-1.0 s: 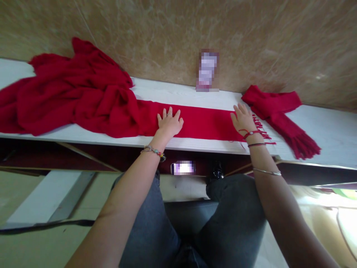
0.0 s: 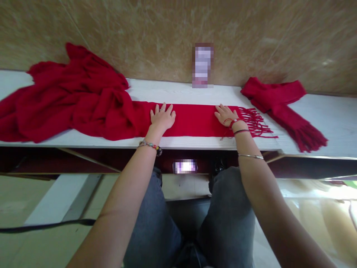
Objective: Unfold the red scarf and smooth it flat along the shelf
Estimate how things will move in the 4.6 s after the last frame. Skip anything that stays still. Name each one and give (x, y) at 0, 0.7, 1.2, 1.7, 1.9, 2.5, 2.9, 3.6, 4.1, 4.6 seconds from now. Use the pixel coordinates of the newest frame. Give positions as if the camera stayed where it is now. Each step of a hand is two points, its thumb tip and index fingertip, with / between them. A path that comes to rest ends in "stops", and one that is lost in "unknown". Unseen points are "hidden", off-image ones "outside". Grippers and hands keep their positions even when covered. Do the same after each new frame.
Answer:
left hand: (174, 112)/(171, 105) (189, 122)/(184, 113) (188, 123)/(184, 114) (189, 121)/(187, 112) (199, 121)/(197, 112) (198, 122)/(195, 114) unknown
right hand: (215, 113)/(215, 107) (198, 126)/(197, 115) (237, 125)/(235, 117) (254, 116)/(251, 111) (246, 122)/(241, 123) (261, 122)/(257, 122) (246, 126)/(246, 124) (256, 128)/(255, 127) (250, 126)/(248, 128) (248, 120)/(241, 118)

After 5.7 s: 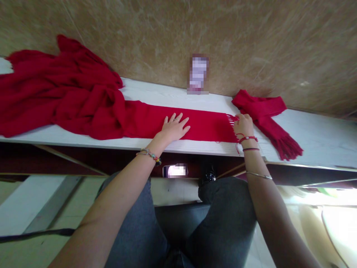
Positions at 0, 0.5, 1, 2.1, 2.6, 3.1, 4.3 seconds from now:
right hand: (237, 122)/(235, 117) (243, 121)/(243, 116) (243, 120)/(244, 119) (230, 118)/(228, 117) (228, 118)/(225, 116) (236, 116)/(231, 113) (241, 118)/(237, 118)

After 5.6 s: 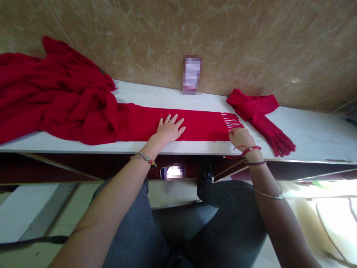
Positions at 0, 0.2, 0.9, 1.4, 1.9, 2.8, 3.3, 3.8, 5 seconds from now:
right hand: (233, 133)/(230, 135) (244, 134)/(242, 135) (197, 131)/(196, 123) (180, 127)/(181, 116) (208, 128)/(207, 121) (183, 125)/(184, 118) (226, 126)/(227, 121) (181, 120)/(183, 113) (192, 121)/(192, 115)

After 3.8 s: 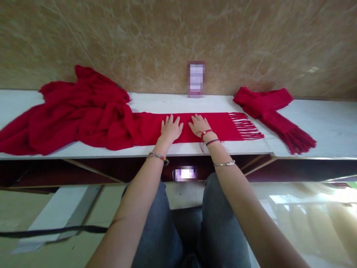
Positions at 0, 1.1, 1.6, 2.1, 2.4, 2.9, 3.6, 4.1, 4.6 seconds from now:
left hand: (182, 123)/(179, 116) (181, 122)/(176, 116) (164, 122)/(160, 117) (174, 120)/(172, 115) (168, 121)/(165, 115) (179, 132)/(176, 124) (185, 133)/(184, 123) (187, 138)/(195, 138) (192, 137)/(196, 135)
right hand: (189, 123)/(191, 116) (200, 122)/(199, 117) (232, 118)/(234, 112) (190, 121)/(189, 115) (225, 118)/(224, 114) (195, 130)/(194, 121) (225, 129)/(222, 122) (213, 140)/(205, 139) (209, 135)/(205, 135)

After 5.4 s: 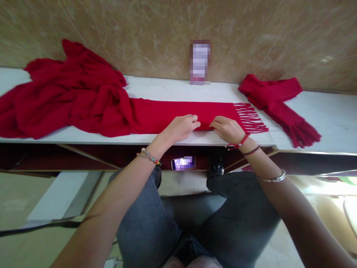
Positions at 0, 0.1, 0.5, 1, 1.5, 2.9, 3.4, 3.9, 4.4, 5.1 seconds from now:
left hand: (192, 125)/(196, 128) (191, 126)/(197, 129) (187, 132)/(199, 132) (194, 133)/(200, 132) (197, 127)/(198, 128) (197, 133)/(201, 126) (196, 135)/(201, 128) (192, 132)/(192, 121) (191, 114)/(187, 105) (188, 115)/(183, 106)
right hand: (214, 126)/(210, 129) (216, 127)/(211, 130) (218, 132)/(211, 132) (212, 133)/(210, 134) (208, 132)/(204, 131) (206, 129)/(204, 119) (212, 120)/(211, 109) (226, 122)/(224, 114) (203, 114)/(202, 106) (218, 112)/(218, 104)

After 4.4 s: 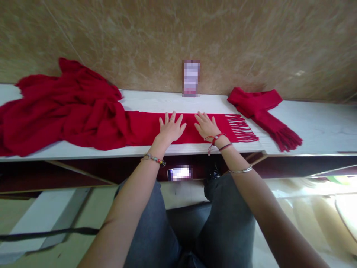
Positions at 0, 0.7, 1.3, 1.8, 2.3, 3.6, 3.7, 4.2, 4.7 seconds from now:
left hand: (186, 124)/(181, 116) (183, 126)/(177, 117) (174, 127)/(170, 120) (178, 123)/(174, 115) (171, 126)/(167, 119) (161, 124)/(157, 118) (162, 123)/(158, 117) (175, 124)/(171, 117) (160, 126)/(156, 119)
right hand: (197, 124)/(195, 116) (210, 122)/(210, 114) (214, 129)/(213, 122) (200, 122)/(199, 115) (208, 127)/(207, 120) (221, 121)/(220, 116) (219, 119)/(220, 114) (188, 127)/(188, 120) (222, 124)/(222, 119)

